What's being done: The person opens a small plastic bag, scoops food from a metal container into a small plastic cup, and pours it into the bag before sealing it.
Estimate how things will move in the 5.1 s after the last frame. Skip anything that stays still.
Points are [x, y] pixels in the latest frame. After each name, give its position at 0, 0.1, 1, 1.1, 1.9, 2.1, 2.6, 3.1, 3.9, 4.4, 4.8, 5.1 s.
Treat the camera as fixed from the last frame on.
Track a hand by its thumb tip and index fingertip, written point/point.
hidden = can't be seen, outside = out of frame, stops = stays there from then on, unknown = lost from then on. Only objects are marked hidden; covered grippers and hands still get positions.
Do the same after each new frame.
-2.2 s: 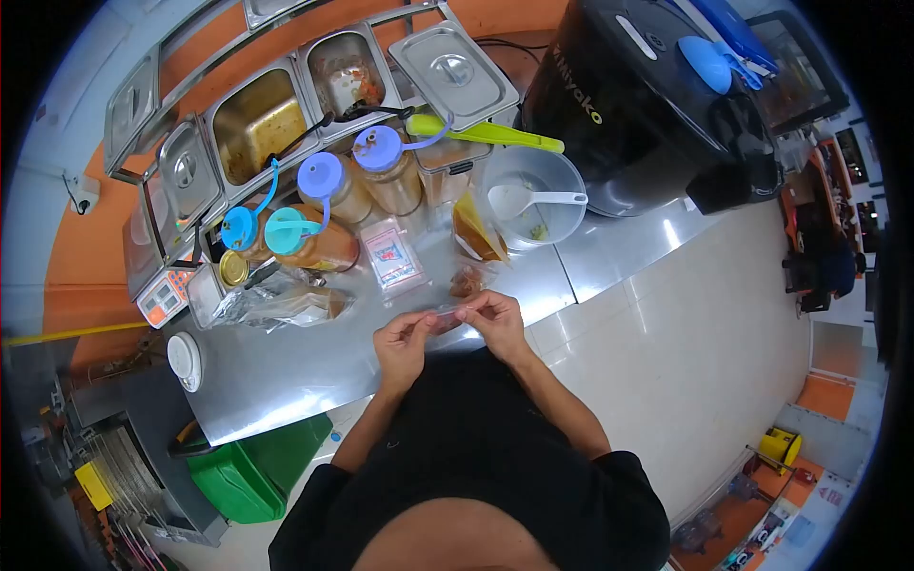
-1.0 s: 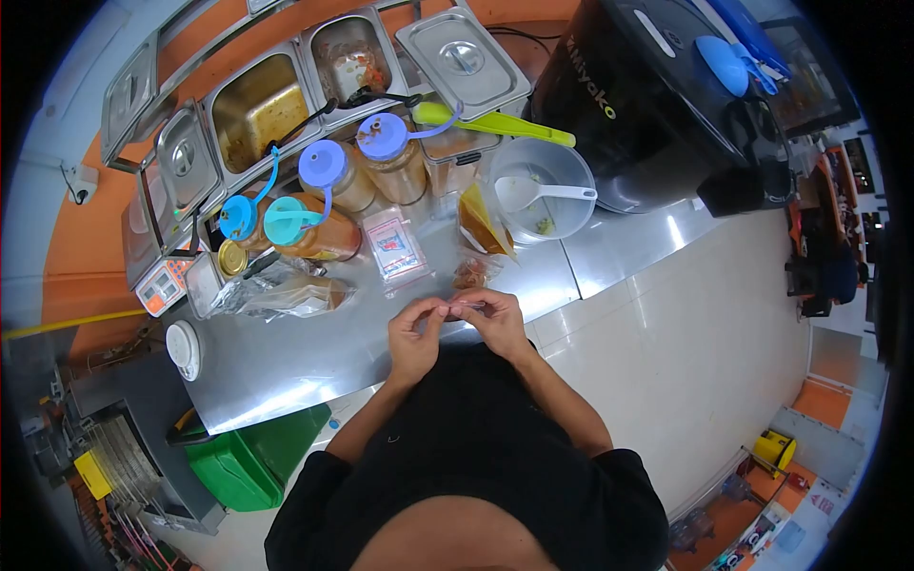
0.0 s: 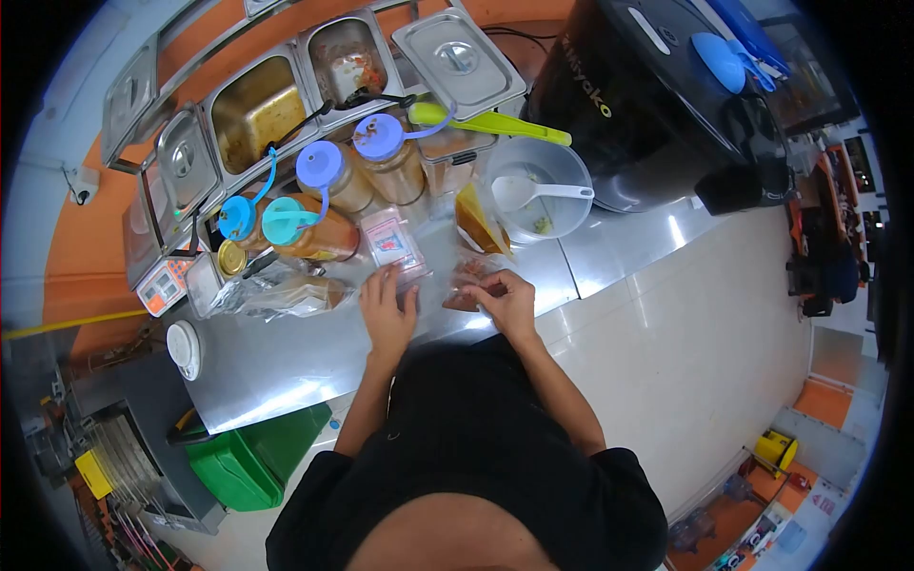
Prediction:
small clear zip bag: hidden hidden [422, 313] [425, 313] [421, 294] [420, 300] [421, 303] [398, 307] [343, 354] [328, 333] [328, 334] [344, 347]
left hand: [412, 283]/[405, 273] [401, 286]/[395, 272] [429, 317]/[423, 316] [430, 318]/[425, 316] [429, 316]/[425, 308] [434, 322]/[429, 315] [421, 313]/[413, 311] [388, 311]/[374, 305] [327, 353]/[339, 352] [325, 337]/[310, 336] [333, 346]/[321, 341] [362, 370]/[329, 325]
right hand: [469, 288]/[487, 285] [481, 278]/[500, 269] [431, 320]/[433, 311] [435, 319]/[431, 309] [433, 307]/[436, 303] [431, 314]/[439, 313] [429, 302]/[431, 293] [408, 296]/[414, 294] [356, 351]/[356, 350] [340, 328]/[339, 318] [334, 320]/[336, 309] [350, 323]/[347, 300]

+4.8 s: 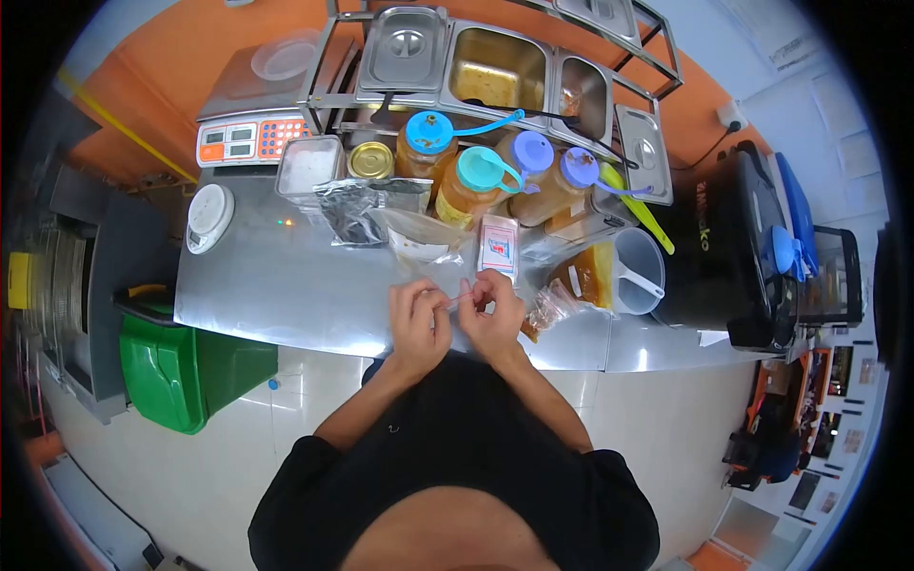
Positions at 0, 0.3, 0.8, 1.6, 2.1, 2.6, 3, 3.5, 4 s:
small clear zip bag: [451, 290] [472, 308] [484, 311] [520, 291] [524, 285] [520, 224] [549, 75] [591, 71] [586, 65]
small black ladle: [600, 144] [600, 144] [600, 144] [600, 116] [598, 124] [618, 120] [625, 118] [660, 101] [678, 70]
left hand: [442, 303]/[442, 292] [477, 338]/[479, 281] [487, 336]/[499, 290] [511, 306]/[533, 281] [516, 296]/[537, 277] [528, 258]/[540, 224] [558, 107]/[547, 55] [604, 95]/[592, 57] [603, 90]/[597, 49]
right hand: [466, 280]/[482, 271] [485, 291]/[501, 270] [634, 143]/[643, 130] [624, 139]/[619, 129] [624, 138]/[624, 136] [645, 131]/[639, 130] [657, 134]/[652, 129] [696, 118]/[689, 113] [693, 81]/[697, 67]

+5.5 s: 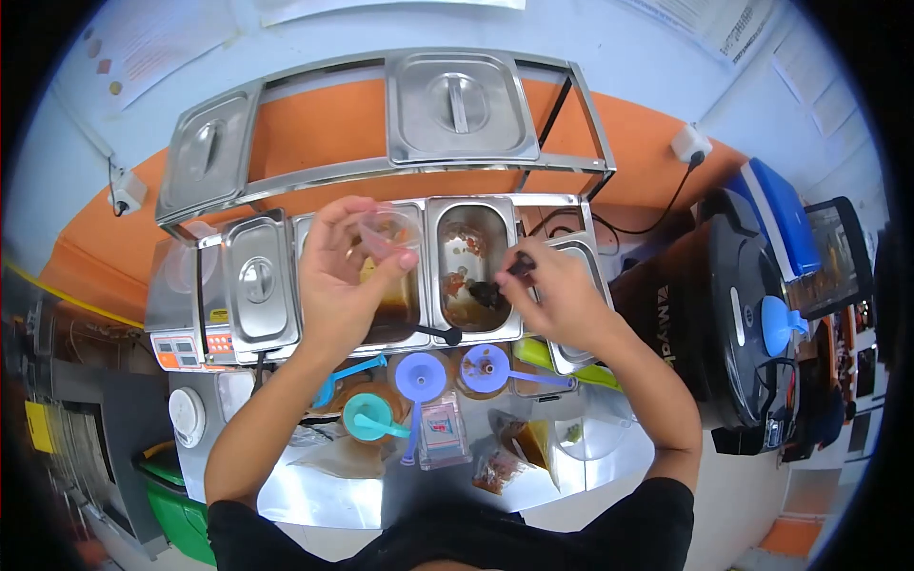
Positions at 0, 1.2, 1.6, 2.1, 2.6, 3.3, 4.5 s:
small clear zip bag: [377, 244] [446, 276] [344, 267] [273, 502] [406, 531] [403, 526] [400, 510]
small black ladle: [501, 280] [551, 297] [536, 283] [498, 340] stops
left hand: [413, 259]/[371, 203] [478, 290]/[435, 219] [310, 272]/[332, 221] [219, 515]/[276, 463] [396, 534]/[399, 516] [396, 529]/[400, 524] [387, 509]/[387, 500]
right hand: [509, 272]/[516, 264] [594, 319]/[600, 329] [580, 290]/[584, 286] [496, 522]/[506, 487] [425, 533]/[419, 531] [410, 520]/[409, 515] [405, 509]/[404, 499]

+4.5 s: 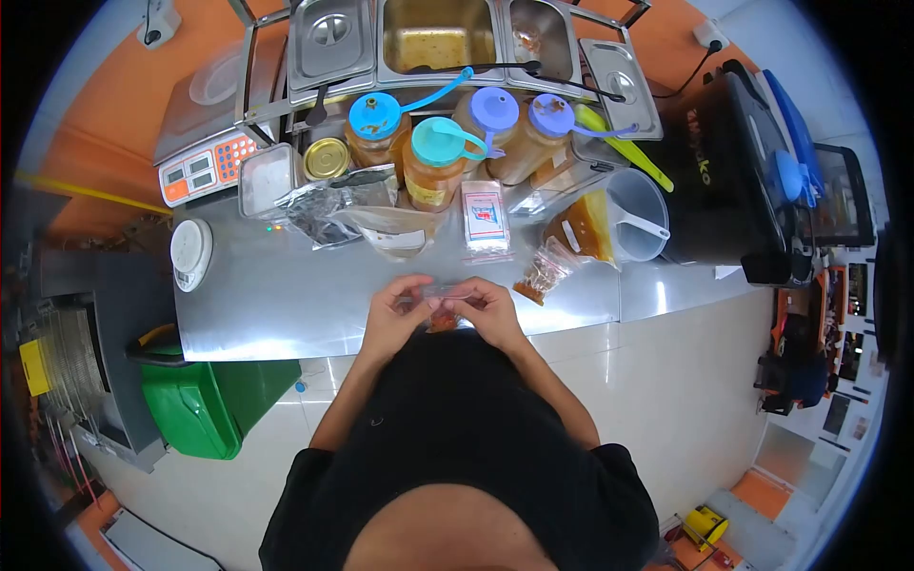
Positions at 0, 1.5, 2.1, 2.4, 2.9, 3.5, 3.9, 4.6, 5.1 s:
small clear zip bag: [444, 304] [450, 305] [480, 322] [498, 315] [530, 292] [549, 276] stops
small clear zip bag: hidden hidden hidden hidden hidden hidden hidden [494, 245] [524, 260]
left hand: [432, 296]/[432, 286] [439, 297]/[442, 293] [470, 319]/[472, 318] [483, 305]/[483, 302] [474, 263]/[477, 255] [476, 251]/[478, 247] [480, 241]/[478, 237] [477, 235]/[480, 225] [491, 260]/[501, 253]
right hand: [449, 303]/[448, 291] [454, 299]/[453, 290] [488, 326]/[495, 328] [509, 318]/[519, 324] [543, 284]/[548, 283] [499, 262]/[503, 250] [489, 253]/[491, 245] [516, 245]/[519, 237] [558, 252]/[554, 252]

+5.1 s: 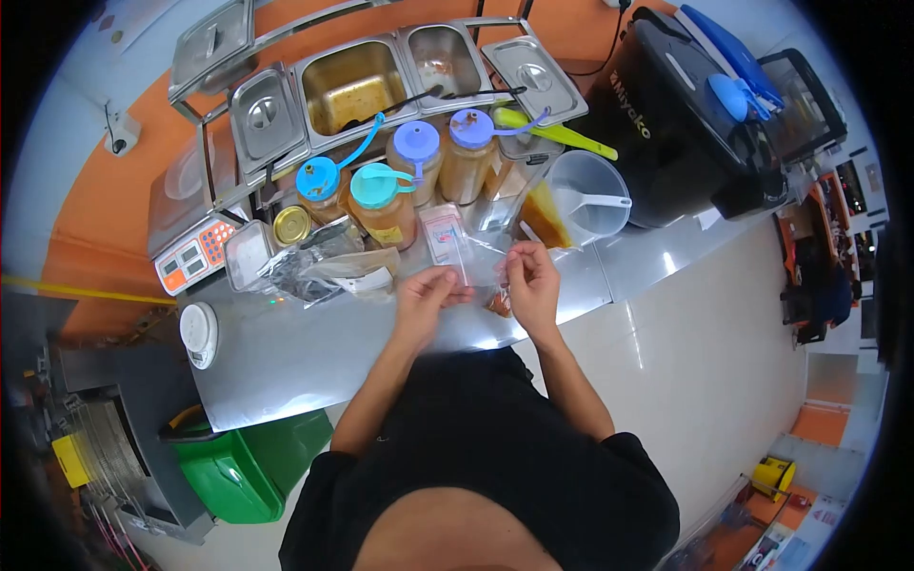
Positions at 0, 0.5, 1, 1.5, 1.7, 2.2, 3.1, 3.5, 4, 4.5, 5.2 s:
small clear zip bag: [483, 268] [452, 292] [443, 310] [443, 316] [442, 318] [438, 316] [439, 305] [441, 307] [428, 281] [433, 274] [448, 286]
left hand: [451, 276]/[461, 268] [454, 300]/[457, 296] [447, 321]/[447, 318] [439, 318]/[438, 310] [447, 333]/[444, 323] [436, 331]/[431, 330] [424, 304]/[425, 298] [421, 309]/[429, 315] [425, 288]/[410, 285] [421, 291]/[416, 285] [454, 315]/[437, 268]
right hand: [512, 252]/[509, 252] [453, 299]/[463, 294] [452, 311]/[449, 310] [446, 315]/[447, 314] [450, 322]/[453, 322] [452, 316]/[456, 308] [450, 284]/[443, 286] [455, 312]/[458, 305] [437, 288]/[448, 272] [442, 272]/[456, 255] [451, 275]/[459, 243]

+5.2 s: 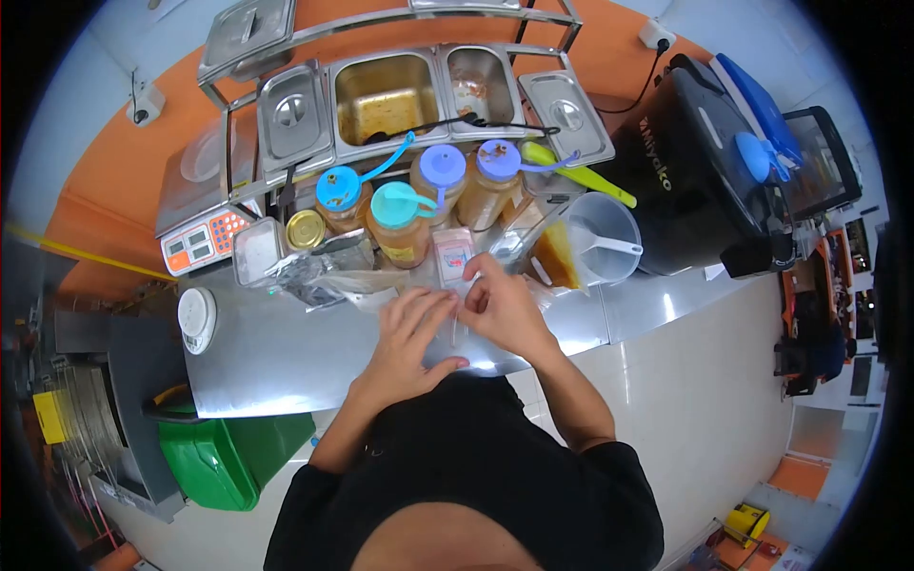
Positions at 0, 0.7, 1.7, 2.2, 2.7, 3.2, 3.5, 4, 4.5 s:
small clear zip bag: [456, 317] [479, 297] [492, 308] [495, 292] [494, 283] [492, 294] [487, 292] [481, 291] [479, 298]
small black ladle: [507, 124] [507, 124] [507, 124] [507, 124] [513, 106] [491, 81] [488, 67] [484, 87] [501, 81]
left hand: [458, 346]/[448, 299] [475, 315]/[467, 284] [487, 324]/[488, 282] [492, 308]/[507, 276] [494, 299]/[506, 272] [493, 310]/[503, 278] [490, 308]/[500, 277] [487, 304]/[495, 277] [484, 307]/[491, 280]
right hand: [459, 306]/[472, 276] [533, 260]/[548, 257] [511, 316]/[507, 310] [564, 215]/[553, 182] [544, 112]/[540, 98] [519, 104]/[514, 90] [517, 92]/[513, 81] [512, 103]/[503, 91] [526, 98]/[525, 92]

